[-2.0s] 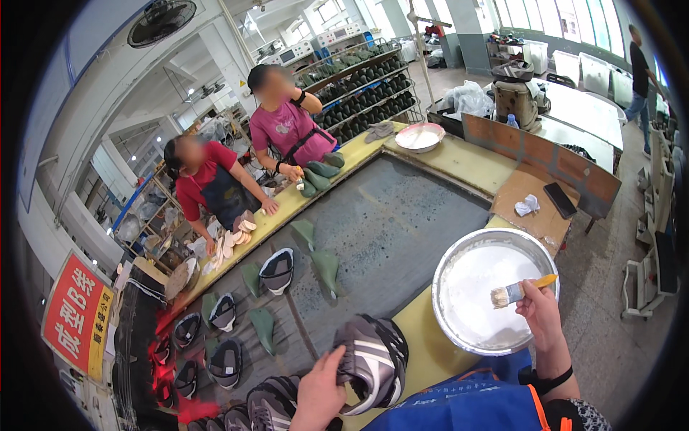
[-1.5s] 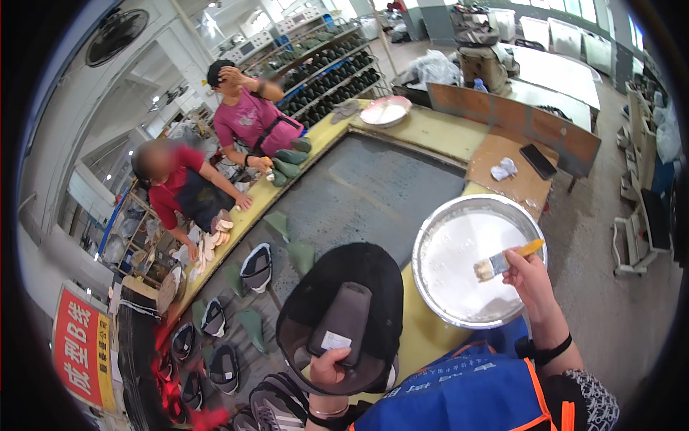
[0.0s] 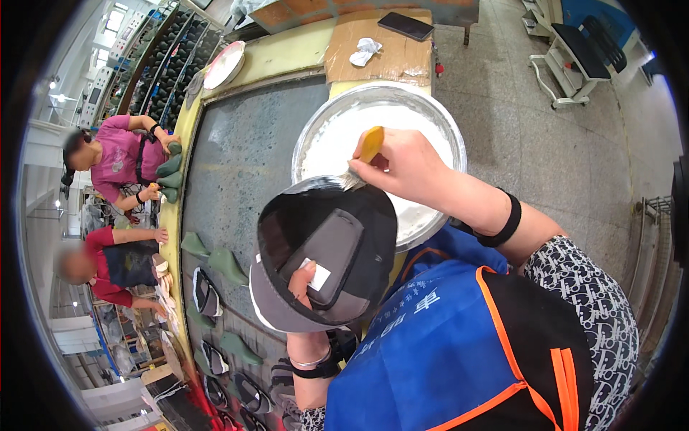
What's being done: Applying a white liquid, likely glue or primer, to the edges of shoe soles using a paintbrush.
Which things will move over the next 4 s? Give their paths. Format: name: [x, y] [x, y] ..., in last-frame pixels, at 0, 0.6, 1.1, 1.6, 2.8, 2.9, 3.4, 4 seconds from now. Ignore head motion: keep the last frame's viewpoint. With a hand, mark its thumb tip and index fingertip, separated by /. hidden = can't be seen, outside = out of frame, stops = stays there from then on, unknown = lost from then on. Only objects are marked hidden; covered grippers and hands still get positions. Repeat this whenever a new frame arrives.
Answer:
yellow-handled paintbrush: [363, 157] [359, 134] [365, 181] [349, 187] [375, 170] [393, 157] [399, 150] [392, 156]
gray striped shoe upper: [323, 254] [294, 254] [280, 231] [269, 212] [184, 239] [168, 295] [241, 337] hidden
left hand: [306, 266]/[312, 252] [306, 277]/[294, 251] [292, 246]/[292, 237] [274, 239]/[248, 224] [224, 255]/[197, 251] [205, 297]/[190, 296] [256, 334]/[254, 330] [159, 371]/[147, 324]
right hand: [359, 169]/[369, 159] [345, 147]/[359, 148] [354, 189]/[367, 189] [341, 205]/[365, 191] [365, 166]/[378, 173] [389, 144]/[400, 149] [397, 131]/[401, 139] [389, 139]/[397, 145]

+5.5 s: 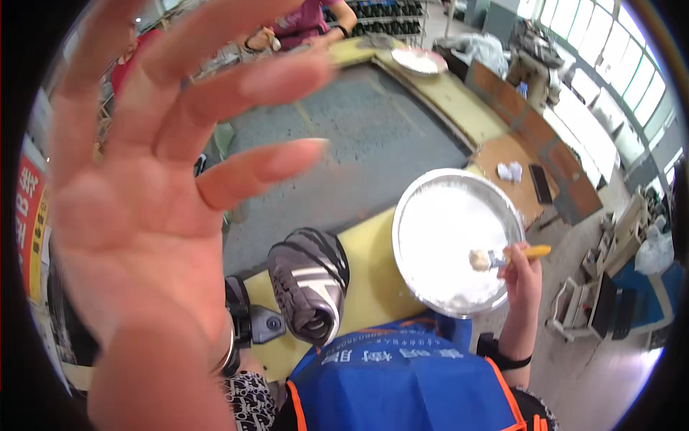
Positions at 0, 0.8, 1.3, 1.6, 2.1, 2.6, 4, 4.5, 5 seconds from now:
yellow-handled paintbrush: [507, 256] [490, 245] [498, 243] [492, 238] [498, 235] [500, 231] [481, 239] [490, 252] [495, 248]
gray striped shoe upper: [309, 286] [242, 280] [376, 250] [416, 272] [402, 259] [394, 222] [370, 228] [386, 180] [240, 164]
left hand: [103, 92]/outside [235, 301]/[221, 255] [357, 251]/[369, 263] [401, 276]/[407, 283] [394, 270]/[401, 258] [384, 251]/[384, 256] [395, 188]/[393, 162] [369, 157]/[360, 128] [242, 181]/[245, 176]
right hand: [518, 245]/[516, 249] [486, 248]/[491, 248] [495, 248]/[501, 247] [485, 248]/[492, 244] [491, 239]/[494, 242] [497, 229]/[497, 236] [473, 240]/[476, 250] [495, 241]/[486, 252] [513, 246]/[500, 242]

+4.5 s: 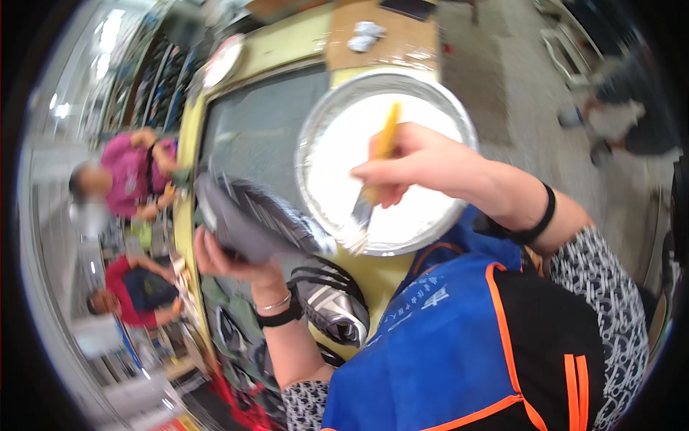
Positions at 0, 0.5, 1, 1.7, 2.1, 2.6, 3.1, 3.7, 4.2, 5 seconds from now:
yellow-handled paintbrush: [374, 181] [404, 138] [397, 161] [384, 167] [401, 161] [388, 146] [363, 188] [358, 182] [379, 182] [353, 188]
gray striped shoe upper: [258, 221] [222, 283] [213, 300] stops
gray striped shoe upper: [329, 302] [329, 302] [329, 302] [330, 301] [276, 324] [250, 213] [360, 258] [347, 257] [322, 246] [313, 230]
left hand: [226, 235]/[199, 234] [241, 284]/[240, 278] [328, 330]/[299, 280] [338, 318]/[314, 294] [263, 335]/[245, 319] [247, 239]/[254, 227] [341, 280]/[348, 282] [325, 276]/[337, 247] [311, 273]/[308, 249] [329, 260]/[334, 253]
right hand: [359, 173]/[374, 182] [413, 119]/[403, 124] [395, 175]/[397, 160] [389, 182]/[397, 170] [401, 174]/[409, 164] [383, 161]/[397, 151] [361, 204]/[365, 193] [354, 201]/[364, 186] [370, 190]/[382, 186] [347, 198]/[361, 190]

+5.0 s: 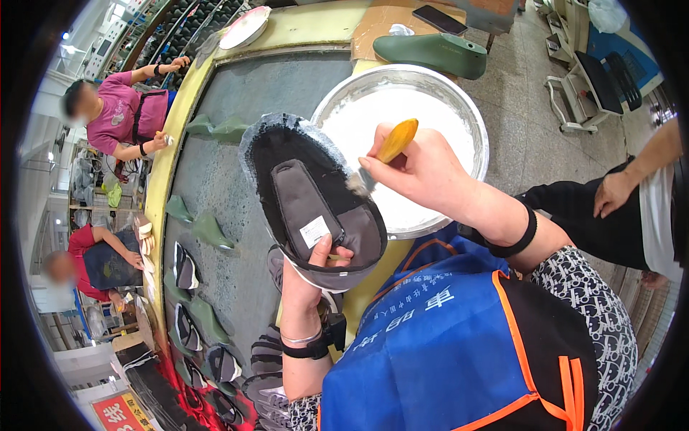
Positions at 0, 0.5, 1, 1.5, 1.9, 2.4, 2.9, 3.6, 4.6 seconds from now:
yellow-handled paintbrush: [381, 157] [366, 160] [374, 174] [350, 175] [362, 176] [401, 118] [412, 131] [447, 113] [452, 115]
gray striped shoe upper: [313, 203] [309, 188] [305, 229] [276, 266] [266, 261] [206, 236] [227, 306] hidden hidden
left hand: [327, 236]/[331, 231] [307, 223]/[305, 212] [294, 229]/[255, 216] [263, 237]/[264, 207] [257, 242]/[256, 212] [244, 245]/[244, 226] [236, 312]/[234, 302] [312, 212]/[306, 211] [334, 192]/[329, 187]
right hand: [373, 165]/[387, 161] [356, 173]/[377, 162] [357, 191]/[379, 180] [335, 193]/[361, 178] [341, 188]/[368, 192] [370, 135]/[375, 138] [409, 123]/[413, 128] [449, 100]/[441, 113] [457, 103]/[445, 115]

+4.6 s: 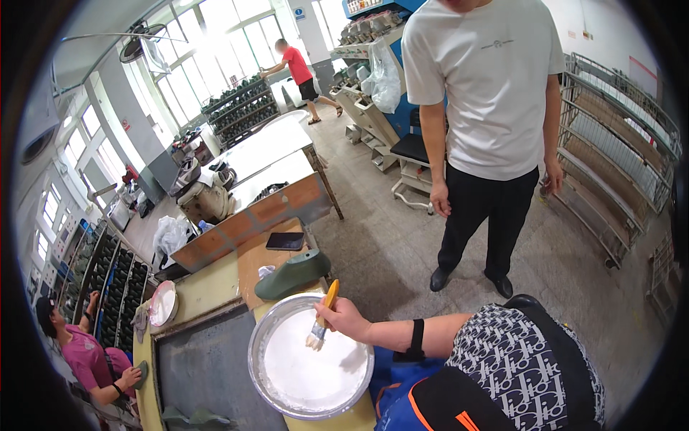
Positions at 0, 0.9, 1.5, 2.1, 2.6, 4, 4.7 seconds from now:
yellow-handled paintbrush: [323, 315] [327, 321] [320, 330] [320, 324] [319, 318] [317, 322] [312, 339]
gray striped shoe upper: outside outside outside outside outside outside [317, 427]
left hand: [298, 404]/[294, 403] [291, 399]/[287, 396] [286, 415]/[282, 411] outside outside outside [306, 430]/[310, 416]
right hand: [318, 306]/[320, 317] [320, 313]/[322, 321] [318, 320]/[313, 332] [318, 319]/[312, 322] [318, 311]/[311, 315] [316, 332]/[317, 326] [312, 351]/[311, 344]

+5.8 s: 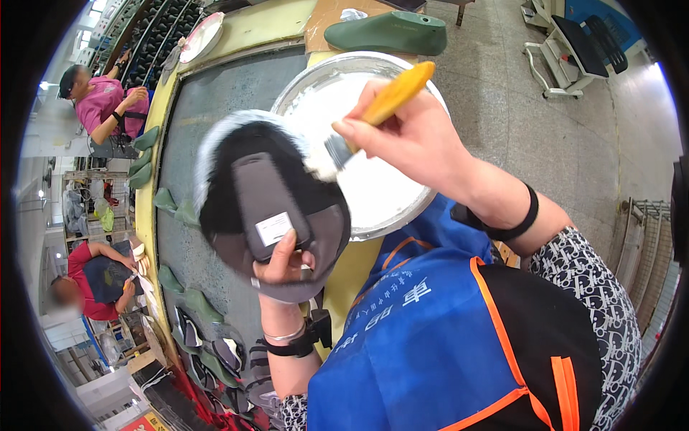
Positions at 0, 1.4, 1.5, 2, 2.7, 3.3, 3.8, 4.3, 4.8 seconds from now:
yellow-handled paintbrush: [369, 121] [338, 170] [340, 172] [370, 127] [363, 135] [372, 133] [355, 140] [355, 149] [361, 155]
gray striped shoe upper: [274, 207] [260, 275] [260, 273] [207, 298] [176, 276] stops
gray striped shoe upper: hidden hidden hidden [281, 290] [281, 290] [238, 297] [287, 260] [287, 250] [274, 236]
left hand: [278, 232]/[275, 216] [201, 220]/[196, 204] [198, 220]/[193, 205] [217, 299]/[207, 299] [285, 304]/[247, 271] [247, 293]/[209, 283] [284, 268]/[305, 252] [275, 255]/[265, 229] [265, 259]/[265, 233]
right hand: [347, 133]/[360, 134] [318, 188]/[344, 193] [319, 190]/[347, 194] [372, 109]/[367, 111] [358, 138]/[360, 131] [367, 139]/[372, 128] [354, 153]/[351, 143] [349, 160]/[354, 151] [350, 160]/[361, 160]

